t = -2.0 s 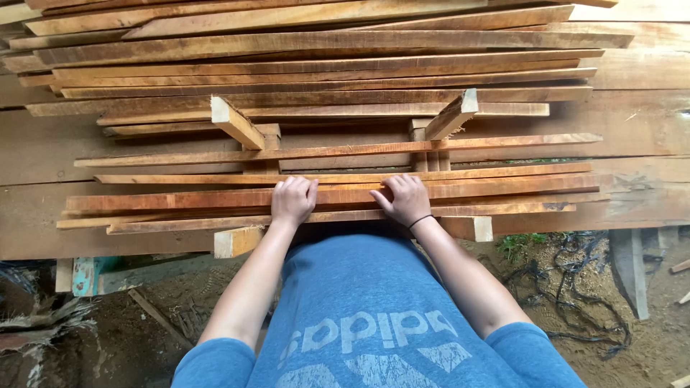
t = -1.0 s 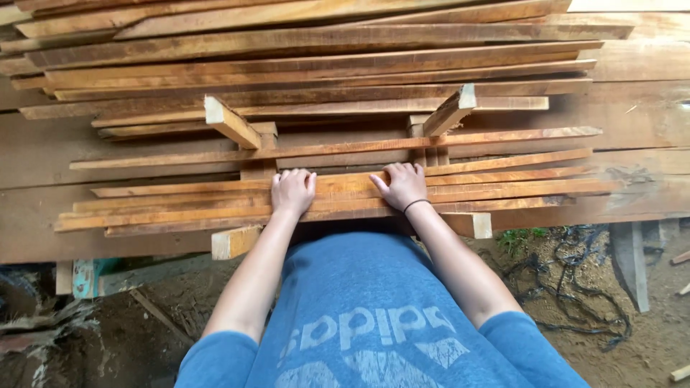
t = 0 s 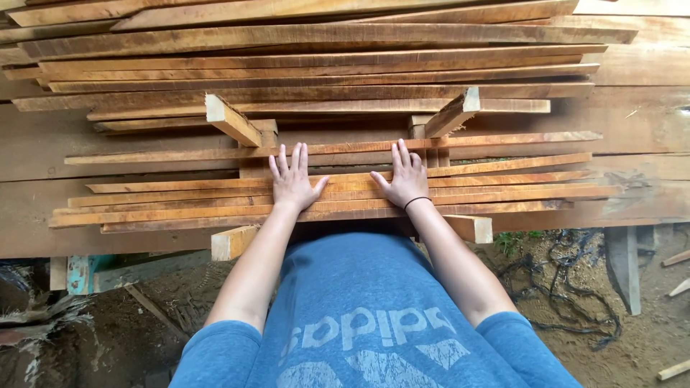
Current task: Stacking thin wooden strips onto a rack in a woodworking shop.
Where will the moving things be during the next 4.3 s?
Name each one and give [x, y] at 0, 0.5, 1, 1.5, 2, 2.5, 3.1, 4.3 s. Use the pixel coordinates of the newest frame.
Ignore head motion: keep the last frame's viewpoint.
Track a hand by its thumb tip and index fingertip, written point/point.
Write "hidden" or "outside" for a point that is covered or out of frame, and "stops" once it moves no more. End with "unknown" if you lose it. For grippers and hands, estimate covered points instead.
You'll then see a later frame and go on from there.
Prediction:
brown wooden strip with pale patch: [334, 149] [331, 164] [336, 175] [336, 185] [337, 185] [340, 184] hidden hidden
left hand: [328, 180]/[303, 146] [326, 181]/[306, 157] [318, 173]/[310, 169] [317, 179]/[312, 181] [318, 180]/[311, 180] [318, 181]/[310, 189] [305, 165]/[303, 168] [323, 176]/[309, 168]
right hand: [372, 175]/[394, 146] [370, 176]/[392, 151] [374, 176]/[391, 164] [379, 186]/[386, 177] [370, 191]/[385, 175] [371, 192]/[380, 185] [379, 169]/[385, 171] [368, 181]/[381, 162]

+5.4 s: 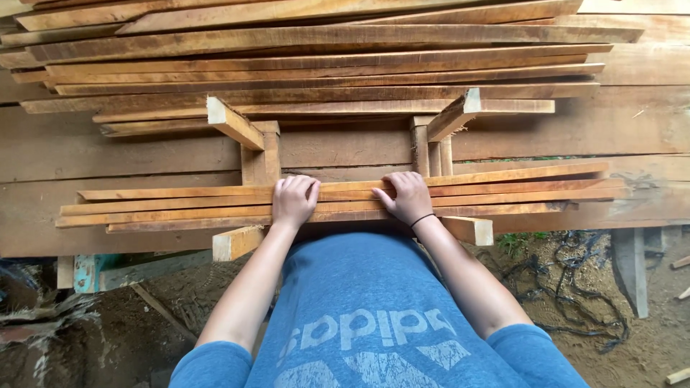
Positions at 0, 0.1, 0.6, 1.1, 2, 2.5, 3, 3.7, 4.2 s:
short wooden strip with dark mottled edge: [342, 217] [342, 217] [346, 216] [339, 185] [346, 206] [342, 216] [341, 213] [338, 215] [346, 216]
long orange wooden strip: [341, 207] [341, 207] [349, 206] [339, 176] [343, 169] stops
long reddish tapered wooden strip: [341, 196] [341, 196] [347, 196] [339, 165] [341, 158] stops
orange wooden strip with pointed end: [344, 186] [345, 186] [350, 185] [343, 153] [344, 147] stops
left hand: [318, 184]/[317, 183] [318, 183]/[316, 182] [311, 227]/[322, 184] [309, 198]/[312, 158] [325, 218]/[313, 198] [321, 208]/[310, 219] [319, 205]/[312, 212] [315, 223]/[308, 213] [327, 219]/[320, 214]
right hand: [376, 190]/[384, 178] [375, 191]/[384, 178] [392, 225]/[383, 183] [392, 191]/[389, 145] [382, 213]/[387, 195] [386, 224]/[394, 212] [377, 218]/[390, 208] [392, 221]/[396, 206] [394, 212]/[402, 205]

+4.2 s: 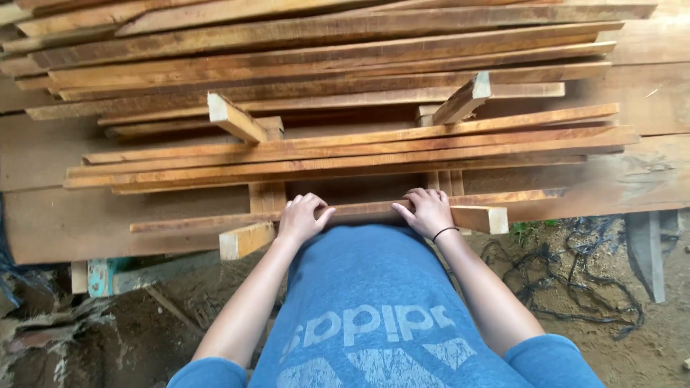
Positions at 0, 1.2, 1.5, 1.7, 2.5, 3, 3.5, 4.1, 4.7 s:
long orange wooden strip: [351, 163] [351, 163] [351, 163] [351, 163] [342, 167] [344, 184] [342, 188] stops
short yellowish wooden strip: [349, 174] [342, 184] [345, 198] [345, 202] [339, 200] stops
left hand: [330, 214]/[323, 209] [321, 185]/[309, 179] [320, 193]/[314, 197] [319, 192]/[312, 204] [321, 191]/[311, 167] [323, 187]/[314, 179] [320, 183]/[311, 190] [321, 196]/[311, 187] [322, 187]/[311, 189]
right hand: [398, 206]/[405, 198] [383, 186]/[397, 172] [387, 198]/[395, 189] [387, 201]/[395, 192] [388, 185]/[404, 159] [390, 184]/[401, 170] [384, 181]/[397, 182] [384, 191]/[393, 180] [379, 200]/[388, 178]

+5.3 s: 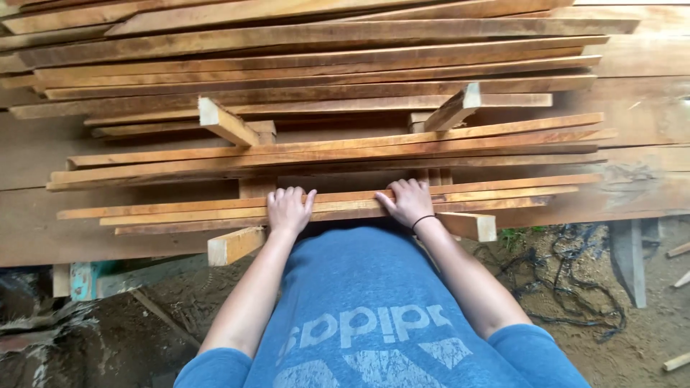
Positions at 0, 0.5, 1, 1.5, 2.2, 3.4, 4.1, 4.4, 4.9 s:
long reddish tapered wooden strip: [333, 155] [333, 155] [333, 155] [333, 155] [333, 155] [332, 155] [345, 218] stops
pale tan wooden strip: hidden [322, 171] [322, 181] [322, 191] [323, 193] [331, 191] stops
left hand: [313, 194]/[300, 199] [312, 194]/[305, 177] [312, 193]/[300, 176] [313, 194]/[297, 186] [306, 183]/[300, 194] [313, 178]/[301, 156] [296, 233]/[295, 217] [299, 231]/[299, 219] [300, 231]/[300, 219]
right hand: [378, 196]/[390, 191] [379, 194]/[390, 171] [373, 195]/[392, 164] [373, 193]/[386, 179] [375, 188]/[387, 184] [380, 173]/[390, 150] [393, 221]/[393, 205] stops

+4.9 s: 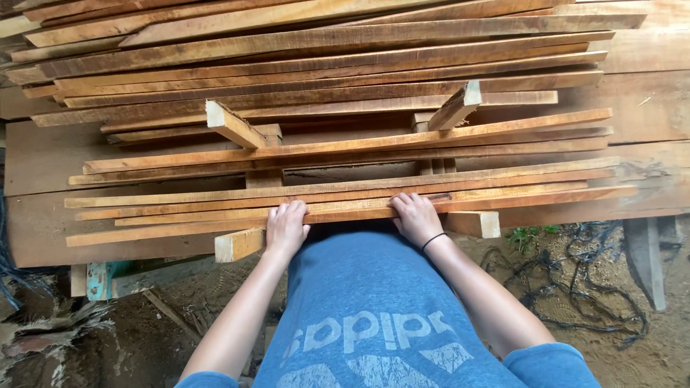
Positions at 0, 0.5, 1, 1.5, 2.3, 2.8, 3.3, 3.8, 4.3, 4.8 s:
long tan wooden strip: [339, 160] [339, 160] [339, 160] [339, 160] [339, 160] [329, 172] [330, 179] [333, 183] [328, 185] [330, 193]
left hand: [305, 227]/[306, 215] [307, 230]/[305, 208] [304, 229]/[310, 217] [325, 219]/[315, 211] [314, 183]/[310, 173] [321, 180]/[309, 165] [322, 185]/[310, 173] [317, 184]/[311, 179] [317, 180]/[308, 177] [312, 185]/[306, 196]
right hand: [398, 219]/[395, 206] [399, 223]/[396, 197] [395, 222]/[390, 208] [383, 220]/[388, 206] [381, 179]/[389, 161] [376, 181]/[391, 157] [376, 183]/[393, 163] [377, 182]/[391, 173] [377, 188]/[389, 170] [374, 190]/[390, 183]

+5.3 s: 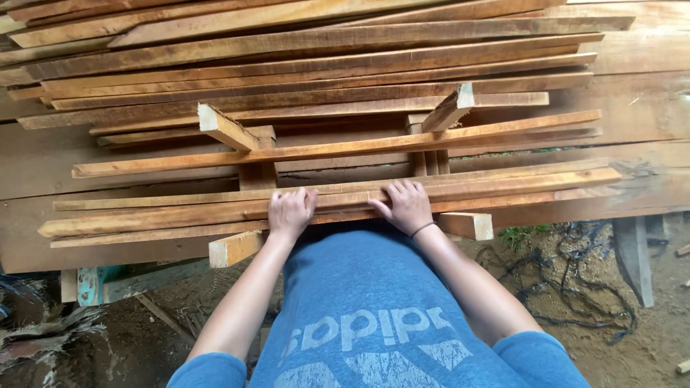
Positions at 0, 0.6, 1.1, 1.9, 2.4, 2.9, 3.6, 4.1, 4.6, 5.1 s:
orange wooden strip with pointed end: [336, 148] [336, 148] [336, 148] [341, 151] [344, 155] [342, 179] [341, 181] [342, 178] [352, 176] [349, 189]
left hand: [314, 194]/[304, 201] [323, 207]/[313, 206] [315, 191]/[308, 194] [323, 188]/[298, 152] [319, 184]/[300, 155] [318, 184]/[308, 178] [316, 186]/[306, 176] [320, 186]/[309, 171] [320, 187]/[309, 174] [318, 186]/[307, 181]
right hand: [372, 202]/[383, 188] [373, 217]/[381, 198] [377, 209]/[381, 198] [380, 173]/[398, 145] [379, 175]/[397, 144] [380, 173]/[389, 168] [374, 180]/[388, 167] [376, 180]/[389, 166] [377, 182]/[391, 170] [374, 191]/[383, 175]

